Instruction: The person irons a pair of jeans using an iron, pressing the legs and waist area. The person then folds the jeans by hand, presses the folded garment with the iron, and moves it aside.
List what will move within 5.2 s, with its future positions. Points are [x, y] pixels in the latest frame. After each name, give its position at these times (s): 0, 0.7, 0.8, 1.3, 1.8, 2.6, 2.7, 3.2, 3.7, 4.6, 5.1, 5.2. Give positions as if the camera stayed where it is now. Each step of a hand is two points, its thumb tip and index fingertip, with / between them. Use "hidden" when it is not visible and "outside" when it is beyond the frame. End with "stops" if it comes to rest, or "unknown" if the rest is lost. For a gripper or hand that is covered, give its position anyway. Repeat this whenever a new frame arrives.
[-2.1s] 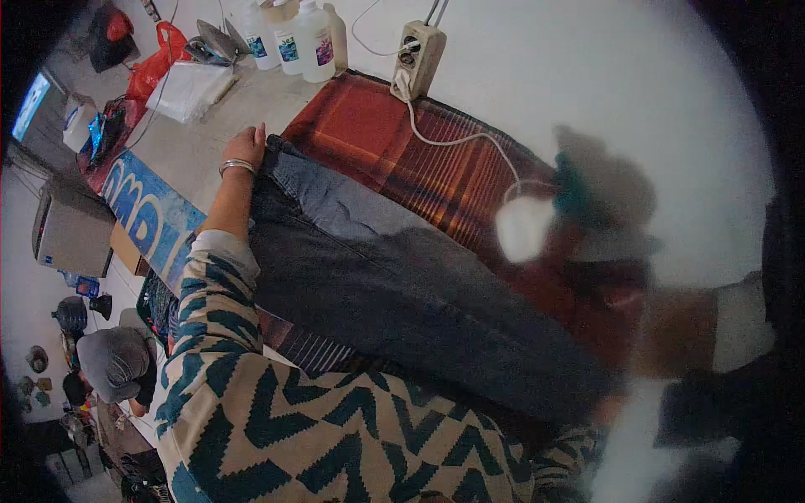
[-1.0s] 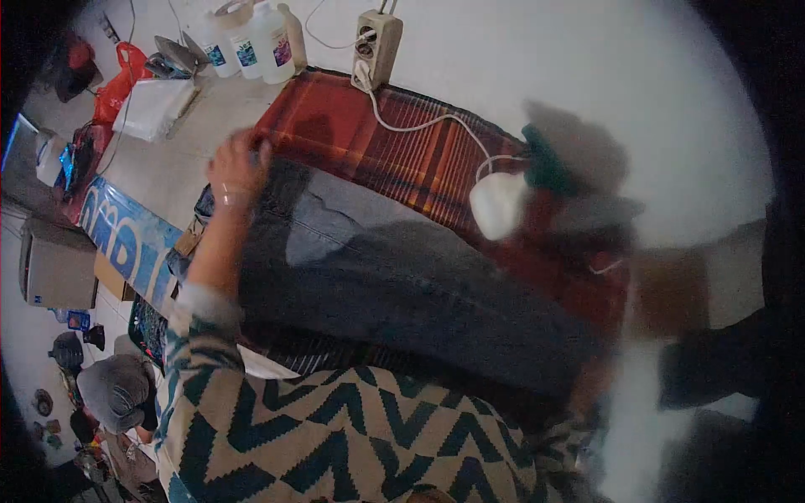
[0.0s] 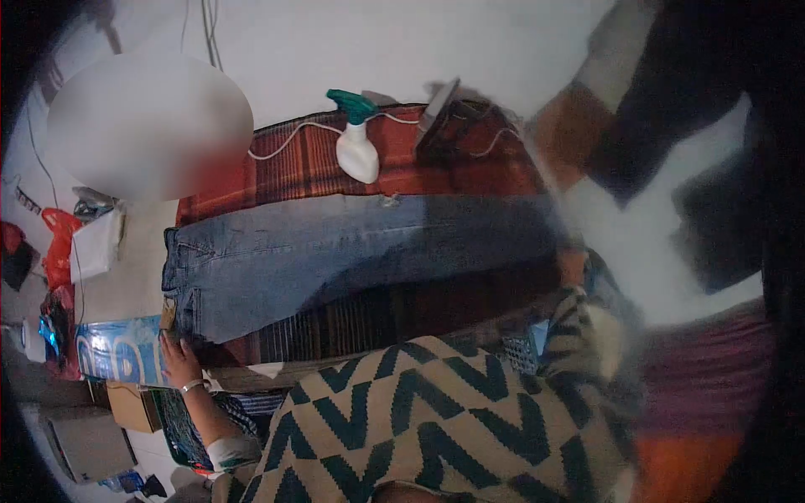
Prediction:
blue denim jeans: [352, 245] [335, 225] [334, 238] [315, 260] [327, 258] stops
corded clothes iron: [447, 123] [447, 123] [447, 123] [447, 123] [454, 129] [507, 208] [468, 217] [467, 231] [420, 234] [384, 205] [387, 204] [386, 211]
left hand: [183, 339]/[165, 328] [384, 299]/[386, 279] [365, 286]/[356, 268] [139, 337]/[144, 327] [373, 287]/[356, 256] unknown
right hand: [559, 244]/[567, 250] [380, 288]/[370, 263] [390, 324]/[376, 307] [494, 137]/[498, 123] [467, 123]/[461, 103] [500, 199]/[508, 189] [465, 214]/[472, 199] [465, 231]/[473, 219] [421, 236]/[429, 216] [369, 197]/[378, 181] [371, 198]/[380, 183] [378, 212]/[383, 194]

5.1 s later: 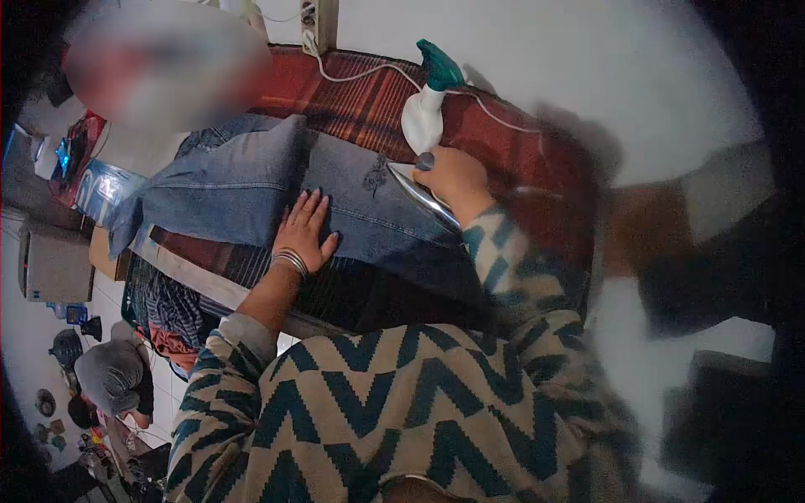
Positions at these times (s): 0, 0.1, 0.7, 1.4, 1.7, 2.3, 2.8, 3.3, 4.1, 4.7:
corded clothes iron: [428, 189] [423, 196] [476, 234] [486, 240] [540, 253] [493, 265] [508, 265] [496, 251] [546, 256] [530, 264]
right hand: [414, 174]/[433, 164] [413, 193]/[429, 177] [476, 245]/[490, 227] [488, 240]/[505, 224] [542, 252]/[558, 242] [494, 270]/[508, 258] [506, 263]/[522, 260] [499, 251]/[514, 235] [547, 256]/[564, 245] [532, 262]/[546, 258]

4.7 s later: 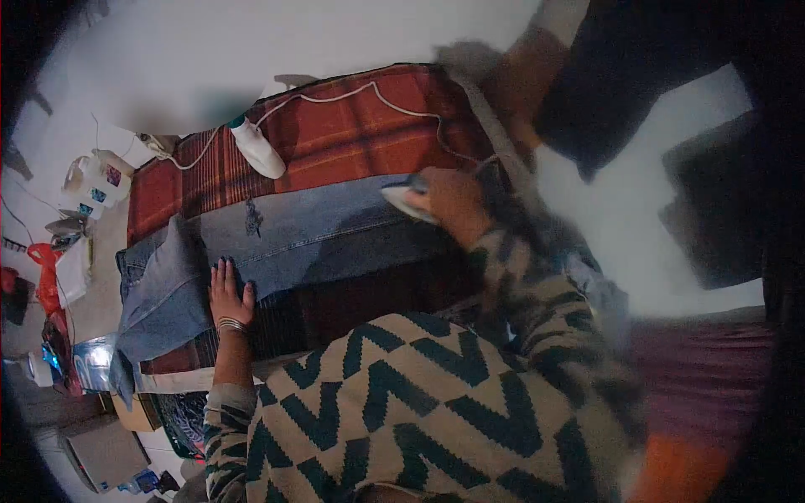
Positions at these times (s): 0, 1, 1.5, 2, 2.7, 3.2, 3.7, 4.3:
corded clothes iron: [418, 199] [433, 209] [456, 207] [490, 212] [430, 253] [424, 236] [420, 241] [368, 260]
left hand: [246, 285]/[226, 261] [406, 216]/[416, 182] [463, 196]/[448, 176] [497, 204]/[489, 180] [329, 250]/[318, 216] [330, 248]/[320, 215] [304, 287]/[289, 254] [278, 294]/[262, 263]
right hand: [411, 197]/[429, 183] [505, 218]/[515, 224] [511, 217]/[518, 216] [569, 213]/[569, 209] [420, 253]/[437, 236] [419, 233]/[433, 219] [414, 242]/[430, 226] [363, 261]/[374, 236]

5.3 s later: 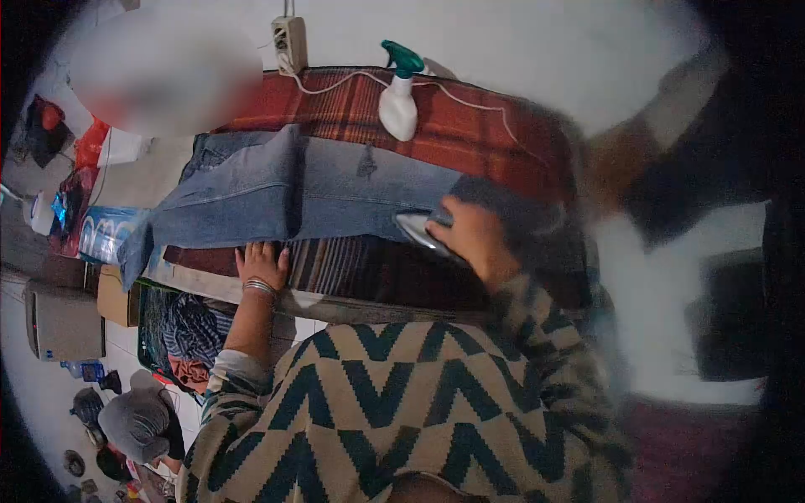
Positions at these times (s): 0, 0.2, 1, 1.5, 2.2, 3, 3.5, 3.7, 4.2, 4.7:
blue denim jeans: [333, 197] [333, 197] [329, 192] [312, 188] [269, 186] [249, 190] [250, 194] [264, 194] [286, 188] [302, 192]
corded clothes iron: [433, 231] [399, 209] [351, 202] [310, 210] [236, 212] [201, 234] [193, 242] [186, 245] [294, 200] [330, 222]
left hand: [284, 253]/[265, 242] [255, 256]/[241, 244] [219, 253]/[219, 247] [225, 234]/[215, 222] [177, 239]/[175, 249] [169, 232]/[153, 221] [163, 231]/[159, 223] [169, 233]/[163, 225] [163, 230]/[157, 227] [162, 230]/[156, 227]
right hand: [430, 228]/[443, 207] [396, 202]/[413, 185] [344, 196]/[365, 182] [304, 209]/[318, 192] [233, 220]/[243, 200] [200, 240]/[202, 219] [189, 247]/[191, 228] [186, 250]/[187, 231] [289, 207]/[297, 183] [332, 222]/[340, 200]

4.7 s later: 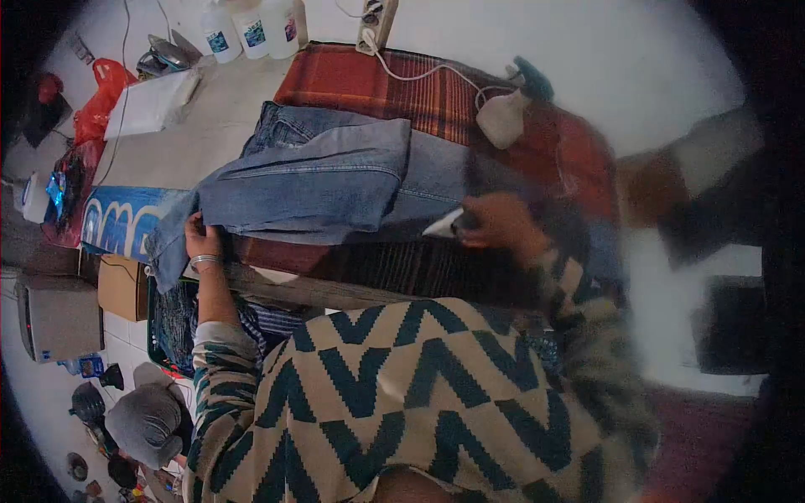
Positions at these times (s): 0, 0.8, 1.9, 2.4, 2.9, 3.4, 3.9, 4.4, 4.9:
blue denim jeans: [384, 182] [439, 194] [381, 182] [361, 198] [349, 188] [354, 200] [354, 208] [360, 202] [360, 202]
corded clothes iron: [459, 225] [563, 224] [432, 154] [394, 155] [348, 131] [327, 128] [318, 126] [275, 99] [278, 106]
left hand: [207, 216]/[199, 212] [429, 248]/[422, 215] [360, 139]/[339, 125] [349, 301]/[351, 296] [249, 115]/[240, 120] [269, 114]/[256, 122] [263, 116]/[258, 121] [221, 125]/[222, 132] [253, 151]/[251, 150]
right hand: [464, 227]/[470, 204] [567, 222]/[575, 210] [423, 158]/[430, 138] [395, 155]/[403, 136] [343, 132]/[356, 116] [322, 124]/[331, 111] [310, 127]/[321, 112] [273, 102]/[283, 90] [275, 109]/[285, 98]

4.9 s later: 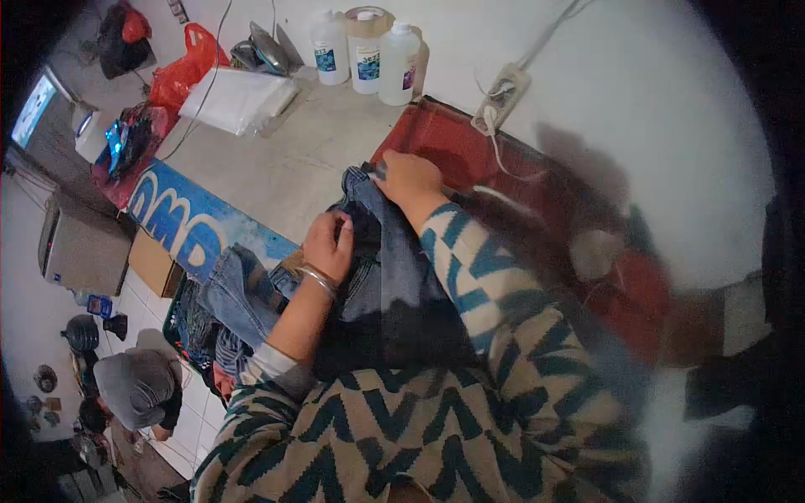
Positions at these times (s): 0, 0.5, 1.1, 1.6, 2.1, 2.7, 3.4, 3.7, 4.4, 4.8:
blue denim jeans: [409, 277] [409, 277] [409, 277] [409, 277] [409, 277] [409, 277] [424, 255] [429, 285] [479, 287] [469, 290]
corded clothes iron: [384, 174] [453, 238] [518, 314] [605, 336] [620, 283] [633, 289] stops
left hand: [346, 224]/[343, 219] [355, 233]/[350, 225] [349, 230]/[345, 221] [356, 339]/[349, 319] [347, 402]/[333, 390] [303, 352]/[321, 338] [252, 314]/[243, 312] [261, 485]/[248, 417] [300, 266]/[294, 256] [275, 274]/[257, 267]
right hand: [380, 177]/[392, 166] [449, 235]/[469, 220] [520, 323]/[537, 310] [617, 340]/[626, 329] [627, 288]/[634, 268] [629, 383]/[641, 372] [578, 386]/[586, 372] [605, 396]/[600, 382] [632, 364]/[625, 362] [634, 335]/[638, 329]

